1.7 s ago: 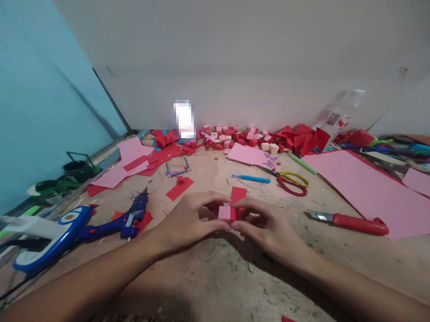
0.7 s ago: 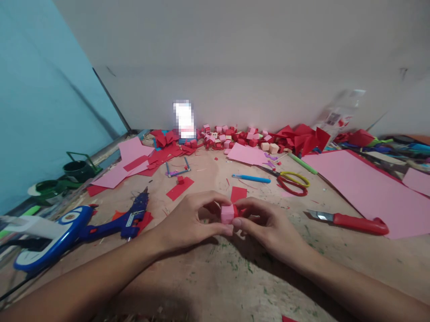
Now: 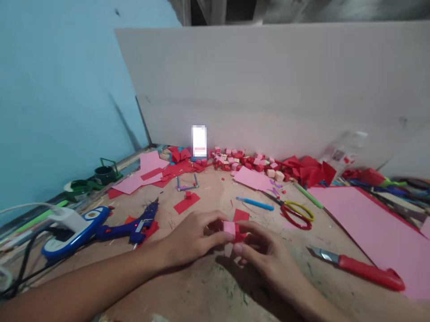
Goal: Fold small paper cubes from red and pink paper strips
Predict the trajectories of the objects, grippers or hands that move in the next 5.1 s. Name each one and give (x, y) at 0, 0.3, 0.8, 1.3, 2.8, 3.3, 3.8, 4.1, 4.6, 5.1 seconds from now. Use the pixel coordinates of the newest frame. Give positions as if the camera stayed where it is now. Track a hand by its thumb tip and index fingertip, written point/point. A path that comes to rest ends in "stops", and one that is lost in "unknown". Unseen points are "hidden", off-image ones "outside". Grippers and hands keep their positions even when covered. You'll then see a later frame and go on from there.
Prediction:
small pink and red paper cube: (232, 232) (230, 234) (228, 236) (229, 236) hidden (226, 234) (232, 233) (236, 239) (237, 238) (236, 233)
left hand: (233, 238)/(234, 235) (231, 250)/(228, 240) stops
right hand: (232, 247)/(230, 230) (229, 242)/(228, 239) stops

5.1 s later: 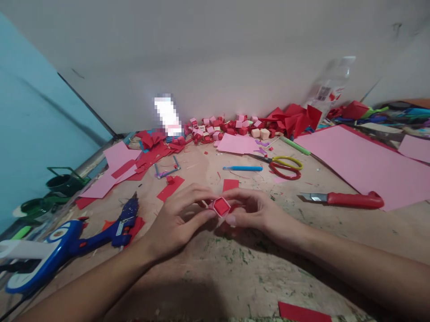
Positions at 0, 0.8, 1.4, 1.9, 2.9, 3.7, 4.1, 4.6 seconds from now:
left hand: (213, 209)/(220, 203) (220, 216)/(221, 211) (216, 217)/(221, 213) (213, 213)/(218, 209) (214, 222)/(227, 213) (217, 225)/(227, 216) (218, 222)/(226, 217) (218, 224)/(223, 216)
right hand: (223, 221)/(218, 204) (217, 222)/(218, 208) (221, 223)/(217, 215) (221, 222)/(224, 209) (219, 224)/(221, 213) (220, 223)/(220, 199) (218, 226)/(216, 199) (218, 226)/(216, 199)

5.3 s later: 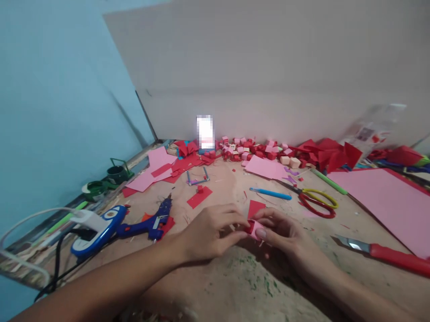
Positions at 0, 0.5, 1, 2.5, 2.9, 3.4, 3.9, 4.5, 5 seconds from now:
small pink and red paper cube: (256, 231) (254, 231) (242, 207) stops
red paper strip: (256, 210) (256, 210) (256, 210) (254, 219) (251, 218) (254, 222) (252, 225) stops
left hand: (247, 234)/(252, 233) (245, 239)/(249, 239) (222, 185)/(220, 190) (251, 224)/(251, 201) (251, 223)/(253, 218) (251, 220)/(245, 238) (251, 224)/(245, 241) (249, 229)/(244, 244) (249, 233)/(245, 245)
right hand: (254, 228)/(255, 226) (249, 229)/(247, 223) (268, 211)/(263, 206) (258, 215)/(258, 222) (256, 223)/(253, 218) (257, 224)/(254, 225) (257, 224)/(253, 231) (257, 224)/(253, 232) (252, 231)/(249, 241)

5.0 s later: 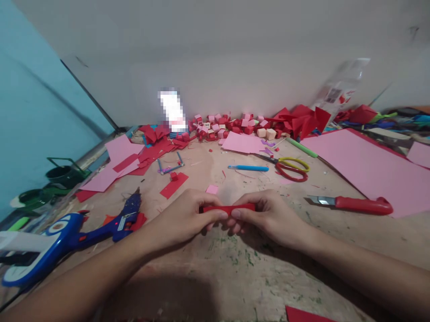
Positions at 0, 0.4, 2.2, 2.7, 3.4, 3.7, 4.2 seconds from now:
red paper strip: (228, 208) (228, 201) (229, 200) (230, 204) (225, 191) (230, 198) (234, 198)
left hand: (227, 214)/(223, 227) (223, 206)/(218, 216) (225, 205)/(220, 216) (225, 207)/(220, 216) (220, 199)/(225, 200) (229, 207)/(231, 200) (223, 195)/(226, 195)
right hand: (227, 212)/(227, 222) (235, 197)/(234, 210) unknown

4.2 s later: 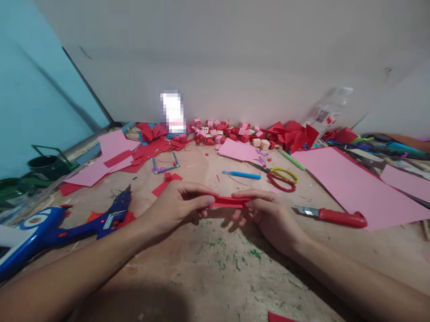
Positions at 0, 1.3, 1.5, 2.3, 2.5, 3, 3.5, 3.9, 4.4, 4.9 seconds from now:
red paper strip: (227, 202) (221, 219) (221, 215) (224, 205) (224, 203) (226, 199) (224, 208) (231, 201) (231, 201) (232, 204)
left hand: (217, 198)/(219, 199) (219, 211)/(213, 231) (217, 207)/(208, 228) (219, 208)/(218, 201) (220, 208)/(222, 196) (213, 194)/(213, 209) (214, 201)/(219, 197) (217, 208)/(219, 210) stops
right hand: (244, 206)/(232, 198) (222, 212)/(223, 231) (224, 210)/(227, 229) (230, 198)/(233, 213) (231, 197)/(232, 210) (230, 206)/(228, 211) (228, 207)/(225, 215) (231, 199)/(231, 214) (232, 198)/(228, 216) (225, 215)/(217, 206)

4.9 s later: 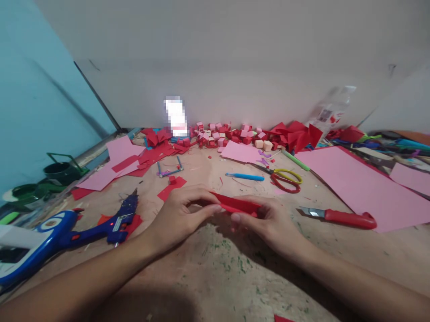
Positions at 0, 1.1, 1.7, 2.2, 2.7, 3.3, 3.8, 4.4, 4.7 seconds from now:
left hand: (220, 207)/(222, 212) (221, 210)/(226, 215) (224, 212)/(218, 231) (223, 211)/(218, 227) (227, 215)/(221, 233) (221, 203)/(210, 224) (224, 207)/(215, 226) (222, 205)/(217, 218) (220, 202)/(226, 204)
right hand: (229, 217)/(221, 208) (230, 209)/(222, 221) (229, 214)/(224, 223) (229, 212)/(228, 227) (226, 216)/(223, 226) (231, 207)/(231, 223) (227, 212)/(227, 222) (233, 202)/(229, 208) (232, 205)/(228, 207)

